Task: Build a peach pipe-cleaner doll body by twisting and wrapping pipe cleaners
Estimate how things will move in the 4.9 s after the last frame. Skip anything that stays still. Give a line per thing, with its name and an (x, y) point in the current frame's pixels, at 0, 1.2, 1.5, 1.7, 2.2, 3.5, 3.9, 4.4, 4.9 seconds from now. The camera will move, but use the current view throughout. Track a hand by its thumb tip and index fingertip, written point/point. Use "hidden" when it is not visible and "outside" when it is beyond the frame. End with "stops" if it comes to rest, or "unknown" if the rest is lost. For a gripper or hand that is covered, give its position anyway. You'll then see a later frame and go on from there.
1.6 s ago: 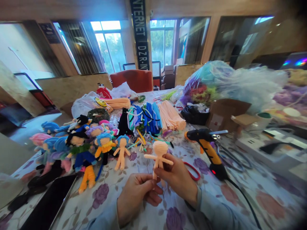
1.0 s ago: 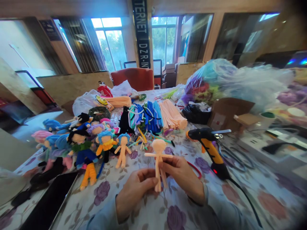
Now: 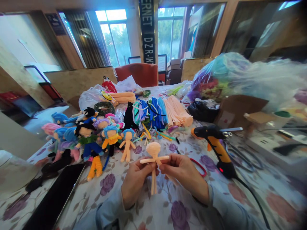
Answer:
peach pipe-cleaner doll body: (155, 162) (146, 156) (145, 155) (144, 154) (147, 155) (161, 164) (165, 162) stops
left hand: (157, 163)/(158, 165) (150, 155)/(151, 159) (148, 154)/(149, 157) (146, 152)/(147, 156) (149, 155)/(151, 161) (165, 172)/(165, 169) (166, 180)/(165, 174) (170, 189)/(168, 182) (170, 180)/(167, 181)
right hand: (157, 167)/(159, 168) (156, 170)/(157, 173) (157, 166)/(156, 173) (160, 160)/(157, 179) (155, 171)/(156, 186) (158, 164)/(161, 168) (162, 162)/(165, 166) (165, 158)/(169, 162) (163, 160)/(169, 165)

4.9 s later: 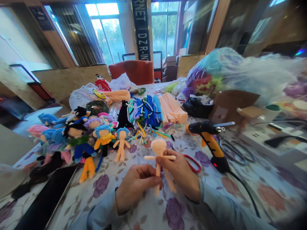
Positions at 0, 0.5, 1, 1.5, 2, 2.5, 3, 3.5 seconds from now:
peach pipe-cleaner doll body: (160, 160) (163, 156) (165, 154) (166, 153) (164, 152) (162, 153) stops
left hand: (163, 179)/(161, 180) (168, 187)/(168, 187) (160, 175)/(168, 178) (164, 179)/(164, 182) (164, 174)/(166, 175) (158, 167)/(165, 169) (159, 173)/(160, 175) (159, 171)/(162, 169)
right hand: (156, 158)/(163, 163) (159, 154)/(166, 159) (161, 152)/(168, 157) (161, 151)/(167, 156) (160, 150)/(166, 155) (158, 151)/(165, 156) (156, 155)/(162, 158) (158, 153)/(165, 158)

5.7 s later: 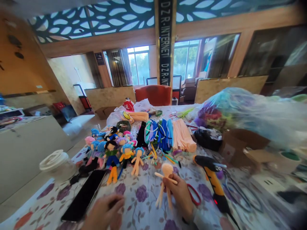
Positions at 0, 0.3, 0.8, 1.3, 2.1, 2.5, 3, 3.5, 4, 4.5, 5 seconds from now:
peach pipe-cleaner doll body: (166, 179) (167, 174) (159, 167) (161, 168) (161, 169) (157, 170) (154, 169) (149, 165) (155, 171) stops
right hand: (164, 178)/(167, 185) (165, 173)/(169, 179) (157, 166)/(161, 171) (159, 167)/(164, 171) (160, 168)/(165, 174) (156, 173)/(158, 176) (153, 175)/(153, 174) (152, 175)/(152, 183) (157, 169)/(157, 171) (158, 170)/(158, 173) (157, 170)/(157, 173)

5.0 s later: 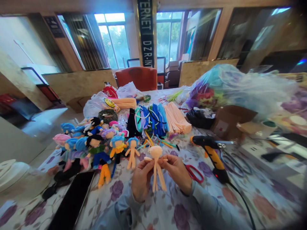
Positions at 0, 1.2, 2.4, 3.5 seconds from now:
peach pipe-cleaner doll body: (156, 161) (158, 160) (149, 157) (144, 153)
left hand: (155, 160)/(155, 162) (160, 164)/(162, 164) (156, 161)/(155, 160) (149, 156)/(148, 155)

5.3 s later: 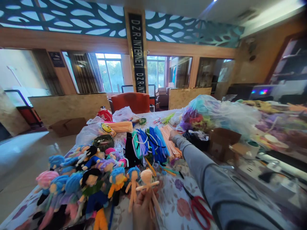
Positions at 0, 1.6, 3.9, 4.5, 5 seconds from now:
peach pipe-cleaner doll body: (148, 187) (150, 189) (154, 193) (150, 188) (150, 192)
single peach pipe cleaner: hidden (168, 144) (161, 169) (161, 169) (160, 166)
left hand: (153, 188)/(151, 190) (154, 190)/(153, 191) (161, 197)/(157, 198) (155, 191)/(152, 193) (154, 196)/(152, 196)

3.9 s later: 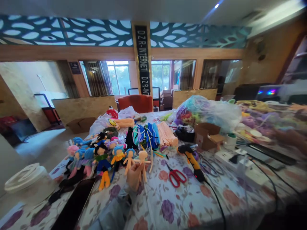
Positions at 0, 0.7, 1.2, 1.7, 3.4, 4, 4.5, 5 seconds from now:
peach pipe-cleaner doll body: (143, 163) (140, 160) (141, 163) (141, 164) (143, 163) (153, 167) (154, 174) (154, 170)
single peach pipe cleaner: (152, 153) (152, 153) (152, 151) (155, 153) hidden hidden (158, 159) hidden
left hand: (146, 164)/(145, 167) (143, 161)/(142, 164) (142, 164)/(142, 167) (143, 164)/(143, 168) (145, 163)/(146, 168) (153, 169)/(155, 172) (119, 153)/(116, 146) (124, 150)/(120, 146)

